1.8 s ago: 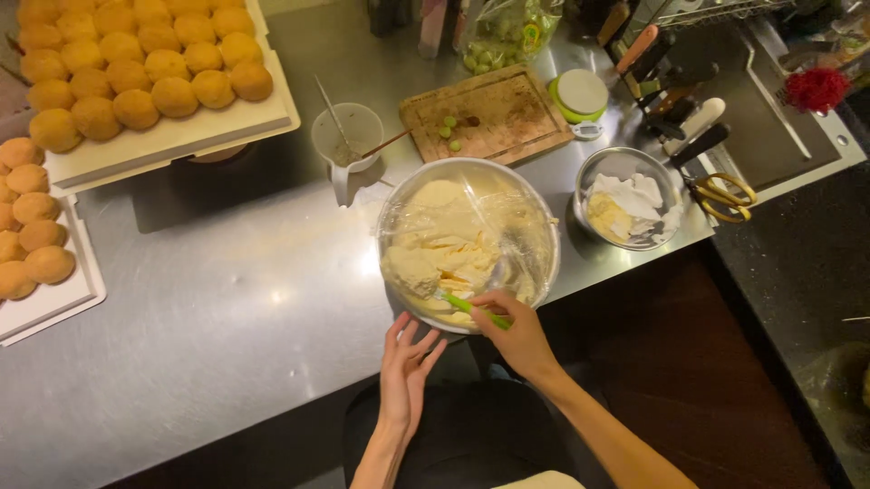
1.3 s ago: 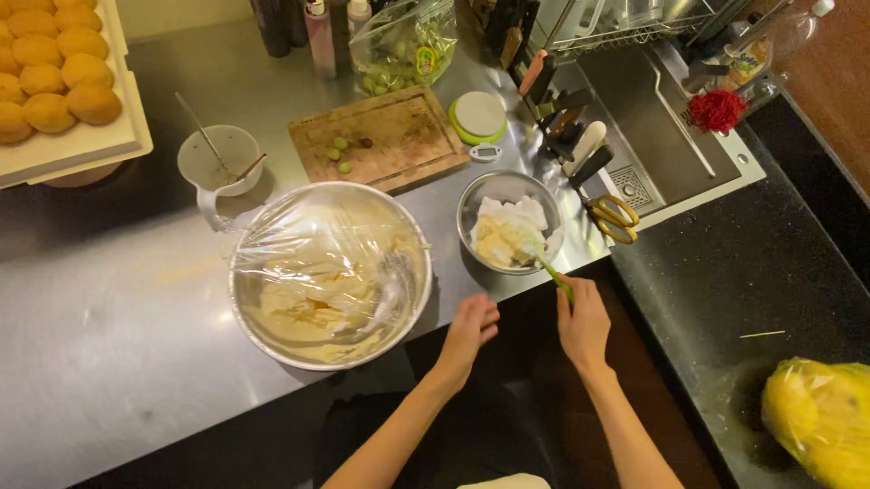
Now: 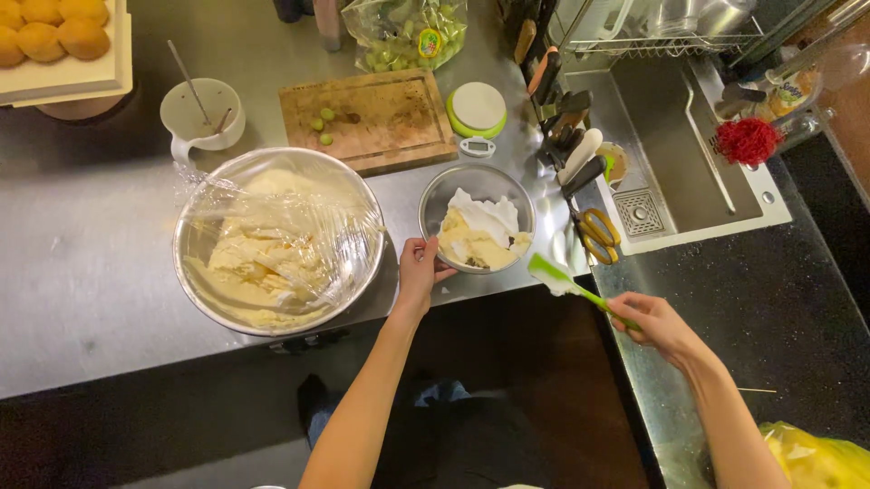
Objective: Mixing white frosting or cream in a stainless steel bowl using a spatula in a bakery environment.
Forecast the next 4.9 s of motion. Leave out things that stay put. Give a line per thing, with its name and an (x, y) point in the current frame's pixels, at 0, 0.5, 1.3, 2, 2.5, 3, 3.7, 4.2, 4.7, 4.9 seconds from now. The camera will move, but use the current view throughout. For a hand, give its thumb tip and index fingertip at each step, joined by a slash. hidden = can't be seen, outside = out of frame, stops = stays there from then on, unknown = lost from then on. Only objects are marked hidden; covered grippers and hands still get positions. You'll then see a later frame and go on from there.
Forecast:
green silicone spatula: (582, 292) (518, 259) (303, 297) (297, 289) (288, 284) (398, 249) (442, 247) (312, 302) (288, 314) (307, 296)
left hand: (433, 237)/(433, 245) (433, 239)/(435, 250) (310, 372)/(327, 368) (183, 336)/(201, 294) (182, 338)/(207, 289) (251, 356)/(276, 352) (303, 371)/(323, 366) (207, 340)/(212, 309) (210, 360)/(226, 305) (202, 358)/(228, 312)
right hand: (611, 305)/(607, 313) (524, 288)/(528, 285) (344, 319)/(328, 300) (291, 291)/(300, 282) (282, 280)/(291, 285) (386, 273)/(388, 264) (452, 262)/(453, 252) (317, 307)/(312, 293) (279, 312)/(285, 322) (291, 295)/(298, 306)

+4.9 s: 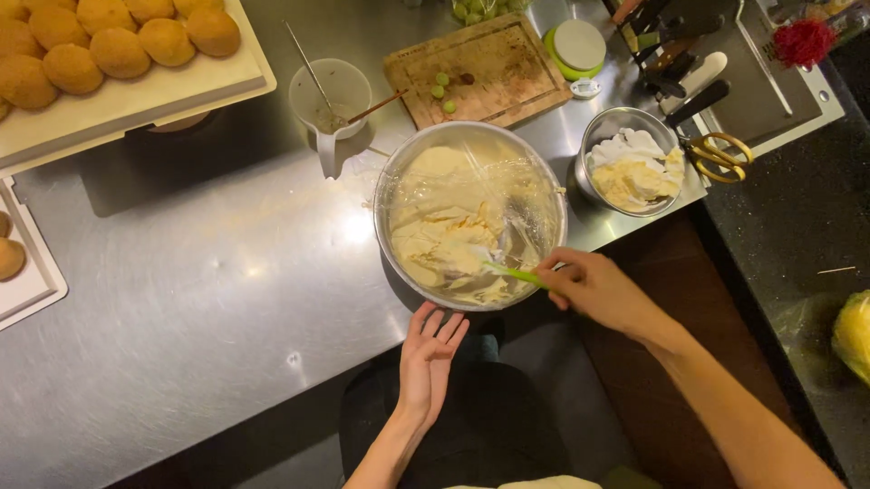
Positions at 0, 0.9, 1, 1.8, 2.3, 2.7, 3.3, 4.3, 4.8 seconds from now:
green silicone spatula: (522, 276) (525, 312) (564, 294) (677, 211) (698, 207) stops
clear plastic wrap sheet: (469, 189) (469, 189) (469, 189) (469, 189) (461, 182) (474, 215) (460, 220) (458, 221) (465, 217)
left hand: (447, 349)/(436, 300) (446, 357)/(439, 298) (443, 354)/(435, 302) (519, 192)/(521, 177) (370, 149)/(355, 145) (322, 255)/(326, 246) (347, 225)/(363, 223) (363, 175)/(362, 184) (363, 178)/(353, 188)
right hand: (535, 279)/(535, 287) (566, 327)/(553, 333) (613, 310)/(596, 311) (712, 195)/(723, 183) (544, 170)/(546, 157) (513, 339)/(516, 329) (522, 306)/(510, 298) (535, 292)/(519, 291) (509, 307)/(497, 304)

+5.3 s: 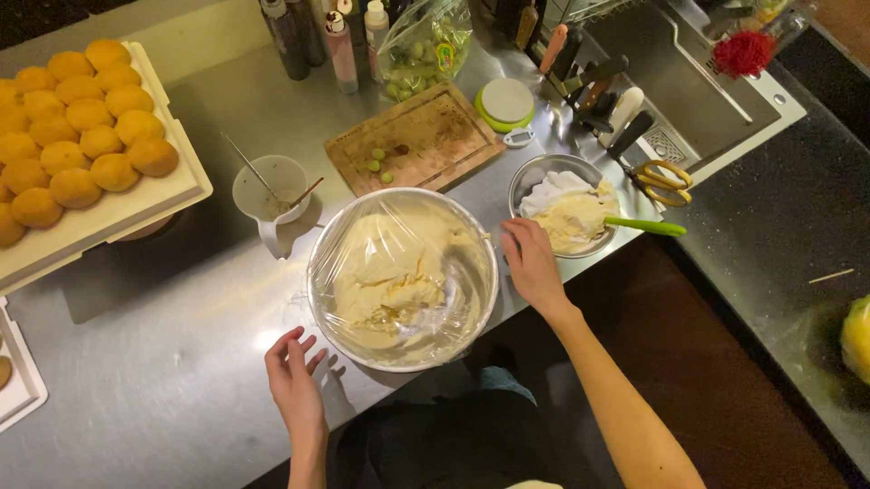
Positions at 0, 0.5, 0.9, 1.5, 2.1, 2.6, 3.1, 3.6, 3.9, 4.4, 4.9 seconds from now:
green silicone spatula: (625, 223) (625, 223) (625, 223) (625, 223) (625, 223) (649, 184) (611, 156) (656, 112) (609, 154) (658, 102) (792, 61)
left hand: (293, 341)/(295, 331) (327, 372)/(314, 365) (516, 348)/(510, 334) (544, 299)/(537, 291) (518, 241)/(510, 242) (521, 252)/(509, 247) (517, 234)/(506, 226) (514, 230)/(503, 223) (515, 220)/(508, 212) (519, 232)/(507, 227) (651, 140)/(638, 131)
right hand: (505, 242)/(505, 223) (516, 222)/(520, 216) (567, 248)/(580, 223) (565, 252)/(562, 270) (642, 203)/(658, 182) (695, 179)/(683, 172) (641, 143)/(628, 140) (690, 106)/(668, 100) (646, 133)/(641, 136) (694, 95)/(687, 96) (770, 102)/(762, 113)

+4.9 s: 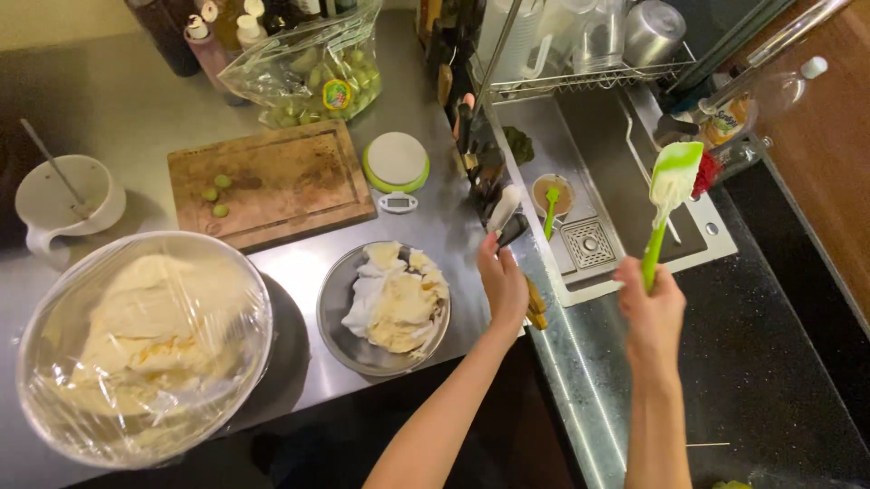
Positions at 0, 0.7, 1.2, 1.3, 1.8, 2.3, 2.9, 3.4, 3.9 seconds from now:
green silicone spatula: (662, 220) (552, 190) (555, 191) (555, 191) (552, 190) (567, 192) (577, 310) (640, 332) (658, 354)
left hand: (504, 255)/(498, 239) (500, 263)/(494, 226) (494, 262)/(500, 228) (495, 264)/(498, 228) (500, 269)/(498, 236) (502, 340)/(503, 293) (314, 416)/(307, 346) (484, 354)/(483, 326) (489, 245)/(478, 231)
right hand: (623, 261)/(621, 267) (513, 230)/(535, 233) (513, 228)/(534, 233) (513, 228)/(535, 232) (513, 229)/(536, 231) (531, 237)/(546, 235) (530, 334)/(525, 343) (591, 347)/(583, 350) (612, 370)/(604, 375)

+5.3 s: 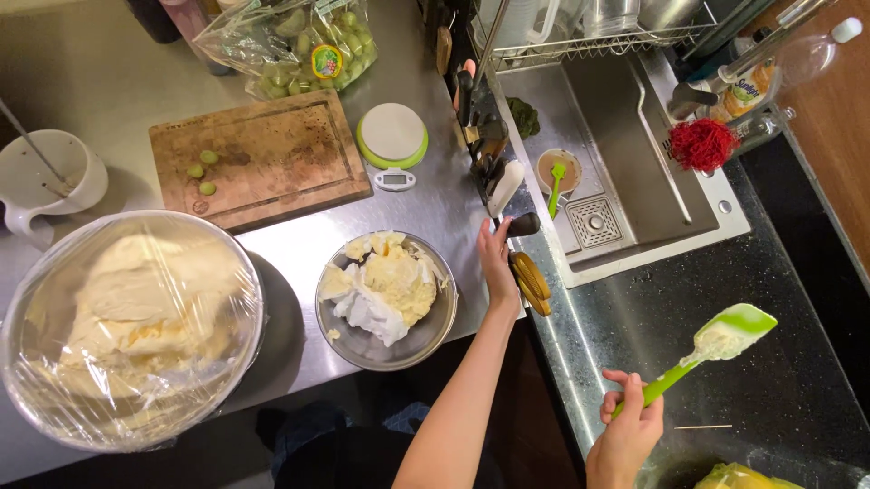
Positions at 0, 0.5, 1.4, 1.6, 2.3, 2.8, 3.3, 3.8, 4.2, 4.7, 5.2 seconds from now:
green silicone spatula: (689, 364) (643, 345) (438, 332) (440, 304) (420, 357) (433, 312) (396, 283) (460, 277) (424, 342) (405, 320) (438, 315)
small stainless steel bowl of cream: (386, 300) (386, 300) (384, 296) (387, 299) (406, 306) (403, 297) (397, 291) (392, 300) (399, 298) (402, 299) (405, 293)
left hand: (479, 234)/(487, 217) (438, 379)/(420, 331) (334, 359)/(334, 344) (335, 356)/(325, 337) (353, 355)/(339, 325) (328, 325)/(314, 296) (346, 344)/(327, 315) (324, 329)/(319, 294) (343, 348)/(330, 317) (354, 352)/(335, 319) (354, 348)/(336, 316)
right hand: (637, 378)/(631, 383) (608, 369)/(595, 374) (472, 362)/(487, 345) (488, 329)/(483, 307) (434, 365)/(456, 384) (457, 305)/(464, 343) (458, 284)/(434, 266) (494, 284)/(500, 281) (433, 332)/(441, 361) (444, 320)/(436, 311) (463, 321)/(458, 313)

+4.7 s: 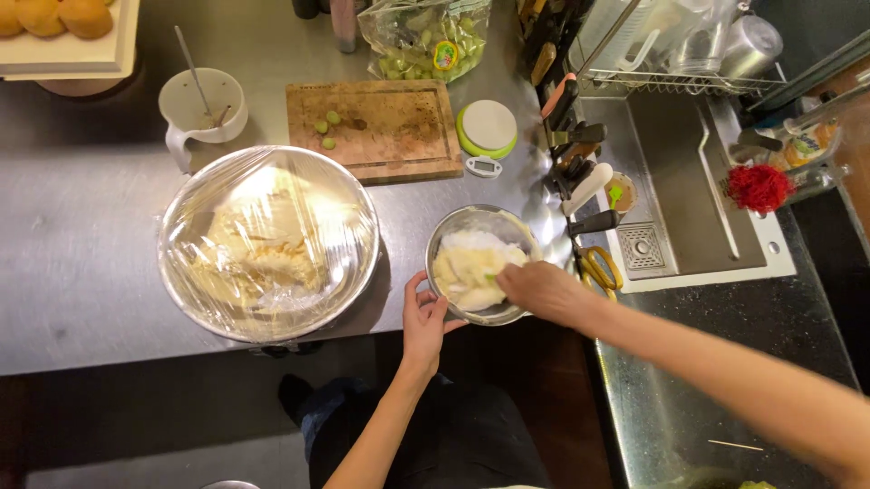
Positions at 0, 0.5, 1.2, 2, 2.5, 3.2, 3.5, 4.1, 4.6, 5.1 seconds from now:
green silicone spatula: (492, 278) (520, 279) (492, 274) (511, 279) (526, 295) (559, 267) (532, 283) (542, 267) (522, 312) (526, 246)
small stainless steel bowl of cream: (484, 265) (488, 260) (475, 252) (479, 261) (502, 264) (506, 260) (501, 264) (506, 256) (513, 261) (507, 270)
left hand: (446, 300)/(429, 272) (448, 296)/(431, 269) (438, 288)/(419, 258) (458, 314)/(433, 293) (451, 271)/(446, 244) (469, 302)/(456, 289) (444, 257)/(447, 241) (472, 300)/(460, 288) (473, 296)/(457, 273) (463, 279)/(457, 253)
right hand: (527, 281)/(521, 273) (544, 285)/(539, 278) (523, 278)/(517, 268) (535, 282)/(530, 304) (548, 301)/(548, 297) (571, 278)/(570, 289) (557, 288)/(555, 286) (558, 271)/(554, 292) (529, 303)/(543, 315) (568, 256)/(557, 238)

